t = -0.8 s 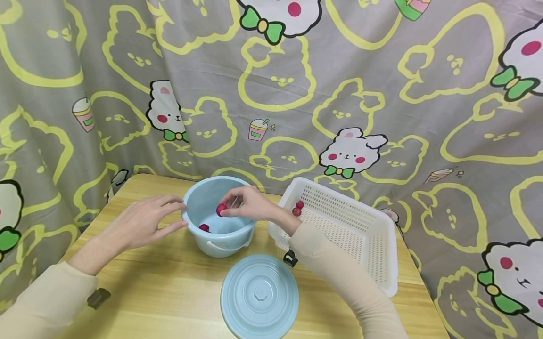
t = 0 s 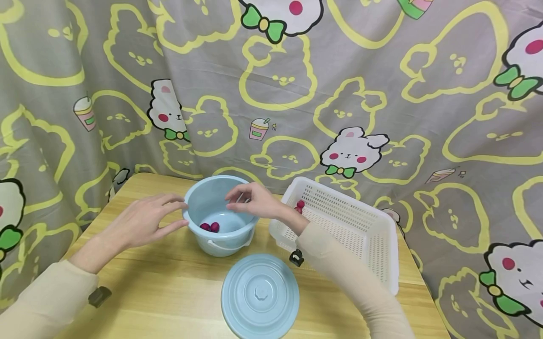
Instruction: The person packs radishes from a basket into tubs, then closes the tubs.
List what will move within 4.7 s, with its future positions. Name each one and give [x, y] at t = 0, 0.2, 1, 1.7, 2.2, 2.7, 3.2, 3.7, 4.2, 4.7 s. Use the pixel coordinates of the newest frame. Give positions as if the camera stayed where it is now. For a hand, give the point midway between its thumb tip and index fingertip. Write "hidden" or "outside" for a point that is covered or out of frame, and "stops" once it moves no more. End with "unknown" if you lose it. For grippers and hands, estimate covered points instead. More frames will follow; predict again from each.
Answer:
right hand: [226, 205] [233, 201] [275, 193] [295, 195] [299, 199] [300, 203] [299, 208] [301, 209] [299, 212] [296, 213]

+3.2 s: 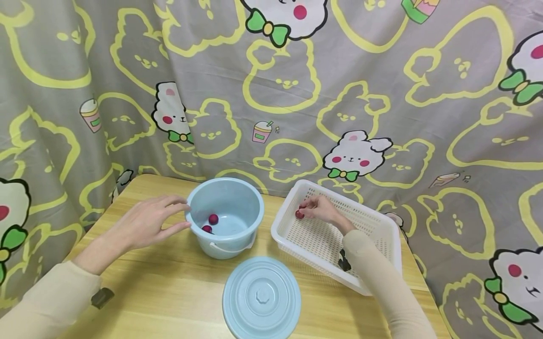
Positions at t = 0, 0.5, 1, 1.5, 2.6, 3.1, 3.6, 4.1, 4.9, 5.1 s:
small red radish: [300, 215] [300, 214] [298, 214] [297, 213] [301, 204] [298, 198] [294, 193] [281, 192] [257, 192] [252, 194]
right hand: [302, 211] [303, 212] [301, 214] [299, 216] [303, 208] [298, 199] [294, 195] [281, 193] [255, 194] [250, 196]

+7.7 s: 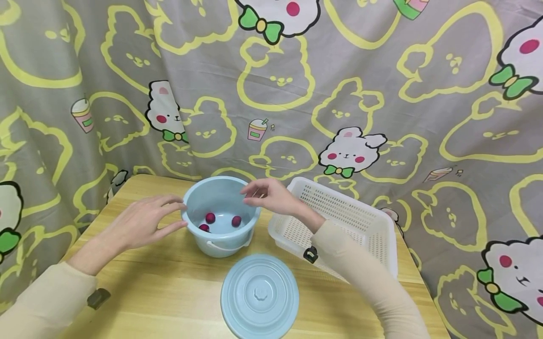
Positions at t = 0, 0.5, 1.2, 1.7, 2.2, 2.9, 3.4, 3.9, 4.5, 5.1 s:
right hand: [243, 199] [260, 195] [289, 193] [298, 196] [301, 200] [303, 204] [301, 206] [299, 206] stops

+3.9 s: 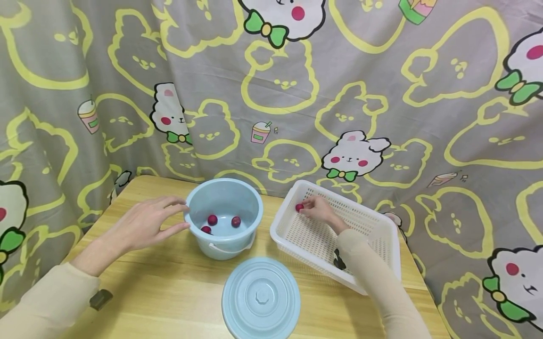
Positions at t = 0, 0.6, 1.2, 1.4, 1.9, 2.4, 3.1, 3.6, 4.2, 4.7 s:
small red radish: [300, 207] [299, 208] [299, 209] [300, 209] [302, 208] [300, 203] [291, 196] [281, 193] [259, 195] [238, 203]
right hand: [301, 209] [300, 209] [299, 211] [301, 212] [303, 211] [300, 207] [291, 198] [281, 195] [258, 198] [239, 205]

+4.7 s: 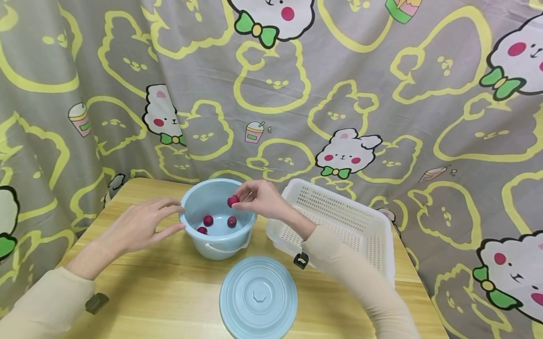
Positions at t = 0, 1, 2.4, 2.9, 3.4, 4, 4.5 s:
small red radish: [232, 202] [219, 213] [218, 220] stops
left hand: [182, 221] [182, 221] [191, 233] [212, 267] [223, 292] [222, 298] [225, 302]
right hand: [233, 204] [219, 216] [244, 214] [276, 235] [288, 272] [290, 305] [290, 306]

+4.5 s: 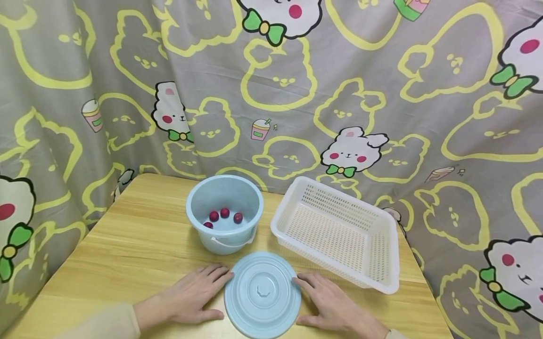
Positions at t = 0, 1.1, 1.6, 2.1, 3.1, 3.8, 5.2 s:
round light blue lid: [263, 293] [259, 293] [260, 294] [260, 294] [262, 292] [257, 275] [227, 227]
left hand: [230, 295] [232, 299] [231, 300] [231, 301] [228, 302] [219, 282] [189, 232]
right hand: [293, 302] [287, 307] [286, 309] [286, 310] [298, 312] [295, 291] [260, 237]

